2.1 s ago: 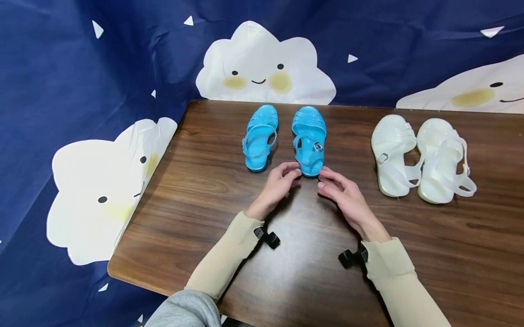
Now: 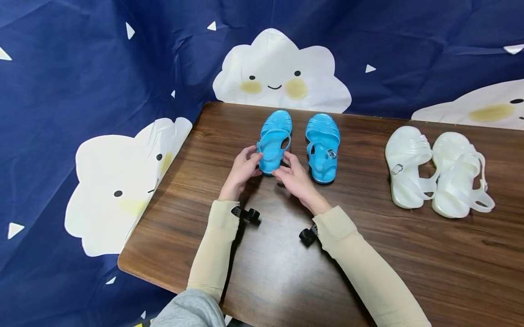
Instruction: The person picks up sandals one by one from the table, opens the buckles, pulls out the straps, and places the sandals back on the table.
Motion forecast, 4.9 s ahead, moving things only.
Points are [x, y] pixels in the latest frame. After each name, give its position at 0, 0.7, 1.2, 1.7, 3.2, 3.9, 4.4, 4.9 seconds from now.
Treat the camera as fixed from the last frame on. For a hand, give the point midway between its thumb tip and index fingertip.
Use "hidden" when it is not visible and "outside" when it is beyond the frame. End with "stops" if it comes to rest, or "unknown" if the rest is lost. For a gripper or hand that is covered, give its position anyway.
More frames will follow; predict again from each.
blue jelly sandal: [274, 143] [275, 148] [277, 155] [278, 159] [287, 189] [292, 198] [296, 203] [296, 203]
left hand: [265, 149] [266, 152] [269, 162] [272, 165] [278, 200] [285, 210] [288, 216] [281, 220]
right hand: [286, 161] [287, 167] [292, 173] [294, 176] [303, 208] [311, 218] [316, 223] [317, 220]

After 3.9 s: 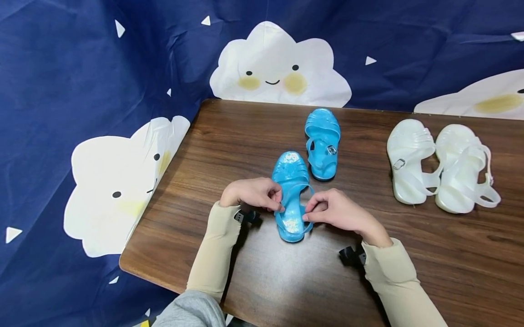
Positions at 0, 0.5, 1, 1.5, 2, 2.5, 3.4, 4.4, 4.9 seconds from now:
left hand: [285, 208] [287, 214] [280, 218] [286, 220] stops
right hand: [311, 216] [316, 221] [317, 218] [292, 208] [289, 211] [288, 215] [291, 215] [294, 213] [290, 217]

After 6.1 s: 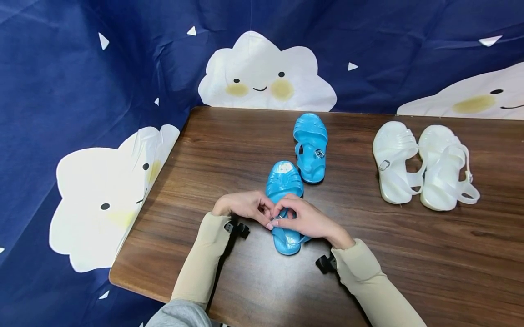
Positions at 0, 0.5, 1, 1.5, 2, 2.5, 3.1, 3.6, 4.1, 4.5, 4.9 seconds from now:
left hand: [277, 225] [278, 221] [280, 214] [280, 216] [277, 217] stops

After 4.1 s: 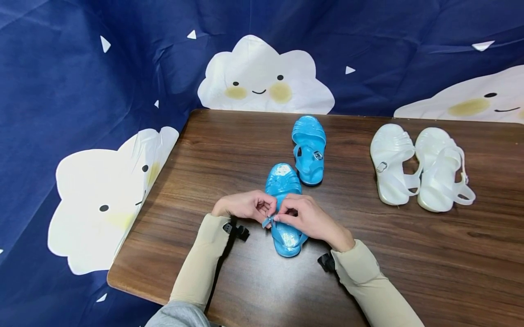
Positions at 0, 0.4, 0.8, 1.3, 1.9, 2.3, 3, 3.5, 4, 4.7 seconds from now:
right hand: [284, 219] [283, 216] [285, 218] [285, 221] [289, 220] [291, 219] [299, 213] [296, 214] [288, 231] [285, 224]

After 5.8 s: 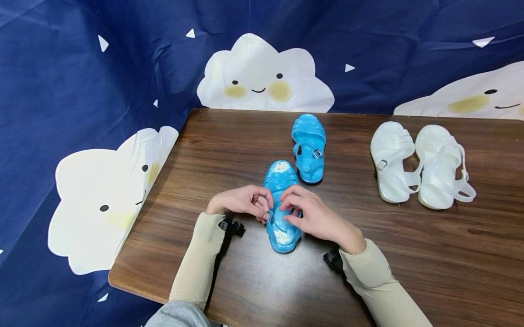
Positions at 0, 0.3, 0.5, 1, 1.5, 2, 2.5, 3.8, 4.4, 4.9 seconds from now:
blue jelly sandal: [282, 205] [282, 205] [282, 205] [282, 205] [282, 205] [281, 203] [278, 191] [276, 179] [275, 172] [273, 162]
left hand: [274, 213] [274, 214] [273, 214] [271, 218] [272, 218] [272, 214] [272, 197] [272, 185] [270, 178] [268, 171]
right hand: [289, 216] [296, 210] [301, 206] [302, 217] [298, 219] [294, 212] [292, 194] [292, 201] [290, 198] [286, 196]

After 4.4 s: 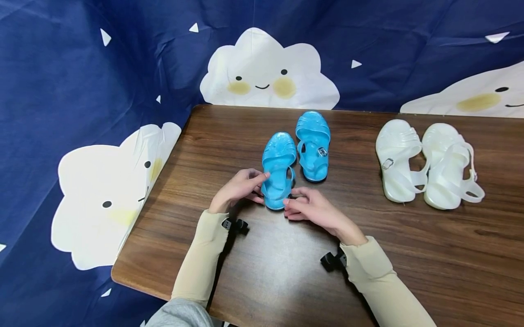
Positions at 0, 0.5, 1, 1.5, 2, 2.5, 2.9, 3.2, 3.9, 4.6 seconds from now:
blue jelly sandal: [278, 170] [277, 160] [277, 153] [277, 153] [277, 150] stops
left hand: [273, 176] [271, 169] [271, 166] [271, 165] [272, 165] [274, 165] [271, 163] [269, 163] [269, 160] [276, 150]
right hand: [294, 197] [290, 194] [288, 194] [288, 190] [287, 189] [287, 188] [287, 187] [286, 188] [318, 187] [412, 155]

